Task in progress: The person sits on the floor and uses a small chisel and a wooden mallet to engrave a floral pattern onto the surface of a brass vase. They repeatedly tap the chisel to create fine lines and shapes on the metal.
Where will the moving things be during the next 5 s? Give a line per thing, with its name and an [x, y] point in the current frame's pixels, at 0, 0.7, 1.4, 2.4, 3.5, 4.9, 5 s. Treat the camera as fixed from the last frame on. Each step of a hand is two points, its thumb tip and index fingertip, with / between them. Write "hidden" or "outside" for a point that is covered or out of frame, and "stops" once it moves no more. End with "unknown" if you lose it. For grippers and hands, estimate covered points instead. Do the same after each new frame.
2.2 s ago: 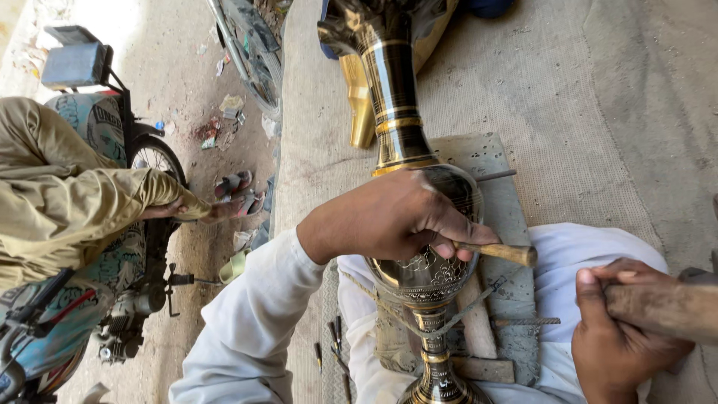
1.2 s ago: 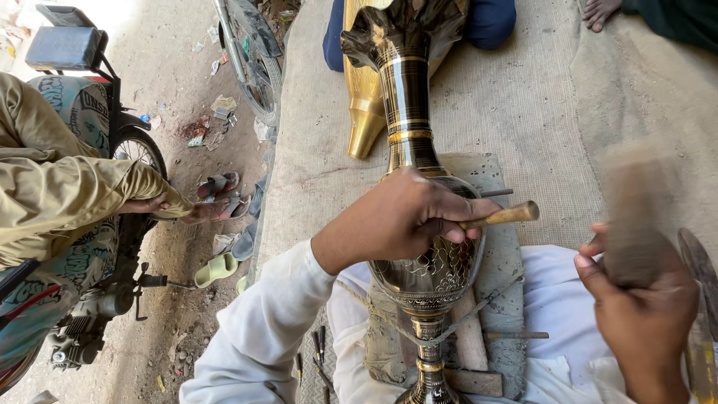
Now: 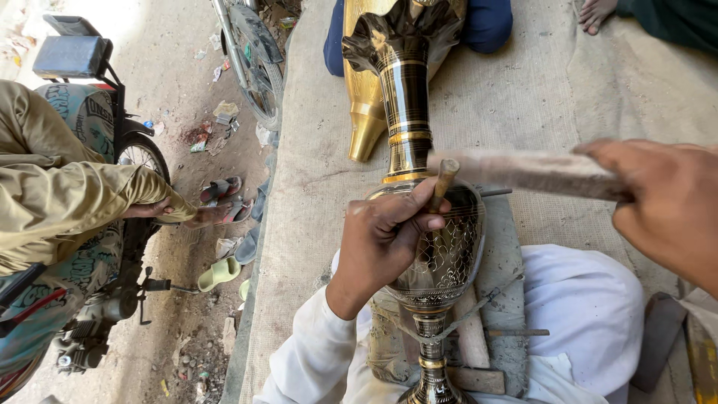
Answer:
small metal chisel: [441, 189] [460, 199] [432, 189] [416, 209] [473, 212] [414, 239] [410, 241]
flat wooden mallet stick: [538, 174] [565, 214] [622, 94] [513, 155] [672, 202] [482, 208] [491, 183]
left hand: [426, 213]/[440, 176] [440, 220]/[470, 193] [426, 209]/[435, 176] [427, 222]/[414, 192] [436, 233]/[472, 202] [418, 250]/[414, 241] [421, 247]/[419, 230]
right hand: [620, 192]/[582, 151] [577, 253]/[593, 227] [607, 179]/[597, 141] [609, 164]/[557, 124] [594, 243]/[612, 234] [614, 197]/[550, 152] [615, 197]/[564, 159]

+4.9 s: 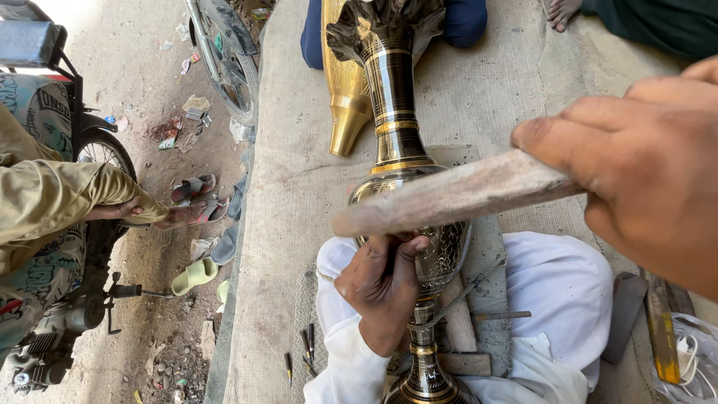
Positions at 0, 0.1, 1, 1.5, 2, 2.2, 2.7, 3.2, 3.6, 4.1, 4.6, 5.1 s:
small metal chisel: [404, 225] [400, 227] [400, 229] [328, 179] [321, 173] [312, 175] [398, 257] [408, 255] [401, 279] [431, 258] [423, 261] [390, 267]
flat wooden mallet stick: [471, 191] [478, 167] [516, 168] [516, 196] [490, 211] [493, 220] [574, 219] [570, 149] [510, 236] [567, 193] [522, 240] [502, 144]
left hand: [407, 236]/[404, 226] [411, 233]/[409, 215] [407, 235]/[403, 217] [333, 177]/[326, 164] [328, 174]/[321, 158] [325, 178]/[310, 161] [410, 270]/[392, 235] [407, 262]/[409, 243] [408, 272]/[403, 270] [426, 270]/[434, 251] [410, 270]/[421, 249] [406, 266]/[383, 255]
right hand: [594, 175]/[536, 133] [594, 177]/[548, 140] [645, 199]/[590, 148] [496, 252]/[501, 239] [461, 264]/[469, 258] [469, 271]/[473, 263] [519, 278]/[539, 253] [567, 233]/[549, 200] [597, 253]/[556, 216] [564, 244]/[552, 194] [593, 269]/[567, 233] [554, 230]/[531, 189]

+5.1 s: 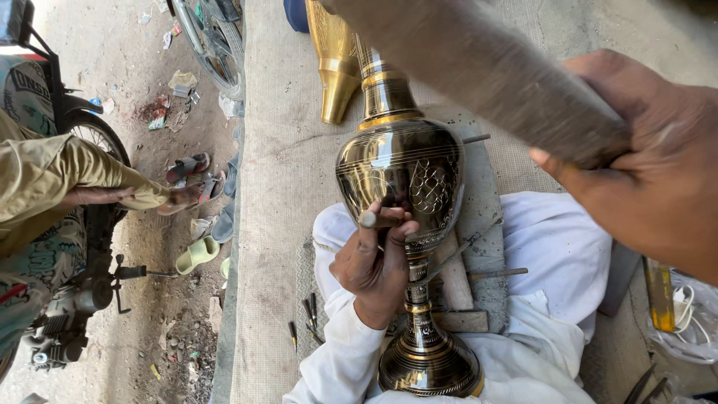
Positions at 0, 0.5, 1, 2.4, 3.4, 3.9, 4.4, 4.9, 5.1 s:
small metal chisel: [379, 219] [427, 219] [474, 219] [447, 216] [399, 202] [459, 200] [469, 207] [455, 199] [445, 197]
flat wooden mallet stick: [494, 73] [524, 190] [545, 208] [558, 213] [481, 155] [679, 203] [526, 206] [585, 203] [541, 187]
left hand: [397, 220]/[370, 205] [407, 229]/[433, 206] [423, 237]/[464, 217] [407, 237]/[443, 205] [400, 210]/[399, 186] [406, 227]/[456, 186] [429, 219]/[477, 197] [404, 220]/[457, 187] [403, 221]/[441, 181]
right hand: [552, 166]/[526, 122] [606, 197]/[580, 159] [533, 246]/[544, 225] [582, 229]/[591, 210] [605, 146]/[554, 107] [608, 201]/[614, 191] [547, 237]/[559, 206] [592, 226]/[600, 208] [589, 209]/[589, 172]

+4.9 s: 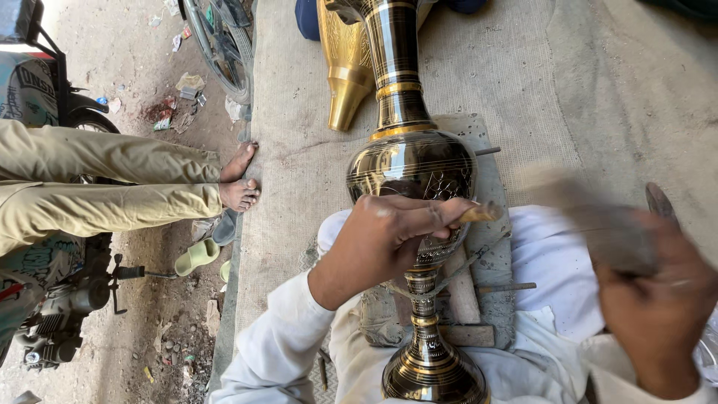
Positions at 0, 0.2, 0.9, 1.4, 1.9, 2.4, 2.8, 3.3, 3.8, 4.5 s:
small metal chisel: [467, 214] [456, 211] [413, 227] [442, 229] [440, 230] [377, 231] [372, 230] hidden hidden [452, 219]
flat wooden mallet stick: [595, 222] [552, 205] [510, 200] [532, 202] [652, 208] [475, 186] [427, 107] [484, 178] [493, 195] [527, 202]
left hand: [414, 233]/[469, 202] [412, 233]/[453, 196] [409, 234]/[411, 213] [413, 242]/[438, 217] [414, 242]/[436, 217] [398, 236]/[386, 227] [398, 232]/[382, 219] [399, 235]/[394, 221] [391, 239]/[389, 234] [421, 232]/[460, 201]
right hand: [601, 246]/[610, 228] [600, 229]/[600, 192] [628, 217]/[573, 170] [586, 237]/[571, 196] [590, 224]/[595, 195] [602, 186]/[544, 149] [513, 158]/[457, 116] [567, 163]/[520, 123] [570, 178]/[538, 135] [585, 237]/[571, 190]

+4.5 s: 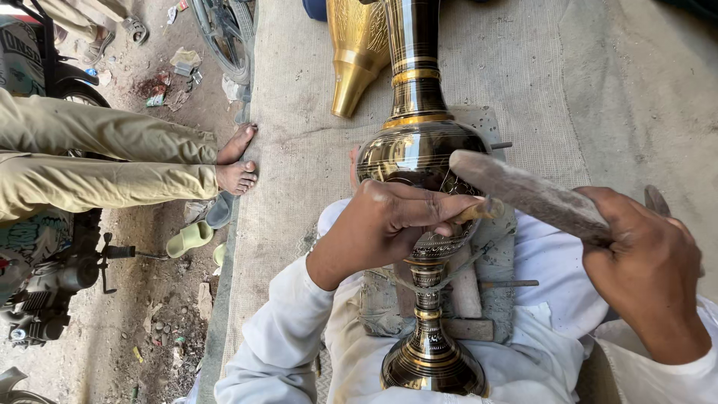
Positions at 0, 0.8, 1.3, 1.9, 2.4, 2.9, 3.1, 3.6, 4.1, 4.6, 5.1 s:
small metal chisel: [466, 213] [425, 205] [410, 207] [391, 210] [414, 205] [392, 195] [395, 197] [441, 186] [474, 195] [486, 204] [461, 191]
flat wooden mallet stick: [536, 200] [559, 179] [470, 183] [468, 146] [541, 90] [531, 39] [463, 129] [668, 60] [571, 189] [627, 181] [571, 184]
left hand: [431, 226]/[476, 196] [423, 219]/[428, 192] [408, 222]/[397, 211] [414, 214]/[390, 189] [421, 216]/[416, 190] [413, 202]/[397, 176] [413, 203]/[399, 177] [416, 208]/[435, 180] [436, 220]/[476, 183] [431, 217]/[489, 196] [415, 213]/[459, 179]
right hand: [593, 237]/[583, 190] [603, 192]/[603, 156] [605, 173]/[551, 122] [596, 143]/[519, 105] [662, 164]/[582, 116] [563, 102]/[550, 46] [614, 121]/[539, 71] [602, 142]/[606, 128] [617, 222]/[613, 192] [576, 233]/[597, 198] [621, 219]/[611, 182]

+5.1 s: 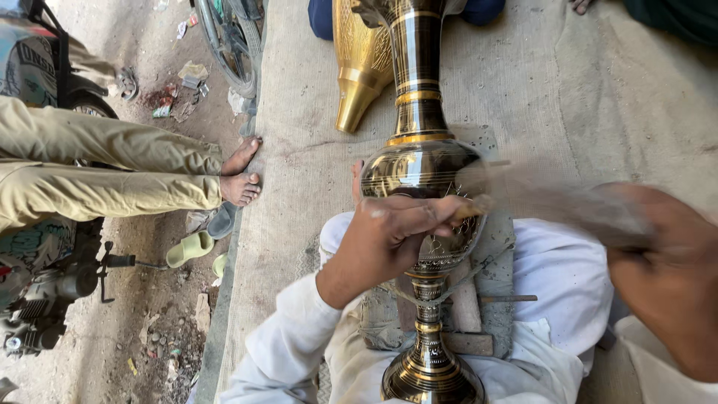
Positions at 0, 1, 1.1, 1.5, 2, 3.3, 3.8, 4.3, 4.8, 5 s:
small metal chisel: [462, 210] [311, 222] [297, 239] [308, 203] [405, 129] [478, 144] [500, 182] [424, 125] [422, 130] [420, 138]
flat wooden mallet stick: [567, 204] [580, 220] [579, 255] [590, 254] [595, 208] [562, 131] [677, 217] [525, 170] outside outside
left hand: [418, 229]/[461, 199] [335, 236]/[316, 212] [315, 249]/[299, 228] [331, 224]/[314, 192] [426, 154]/[404, 112] [458, 172]/[483, 132] [464, 190]/[513, 171] [433, 155]/[417, 111] [431, 160]/[423, 119] [432, 162]/[422, 126]
right hand: [613, 238]/[603, 204] [584, 269]/[596, 232] [563, 302]/[569, 270] [553, 289]/[562, 271] [545, 249]/[570, 223] [600, 173]/[604, 131] [581, 226]/[602, 226] [580, 193]/[561, 165] [592, 80]/[574, 50] [599, 78]/[576, 44]

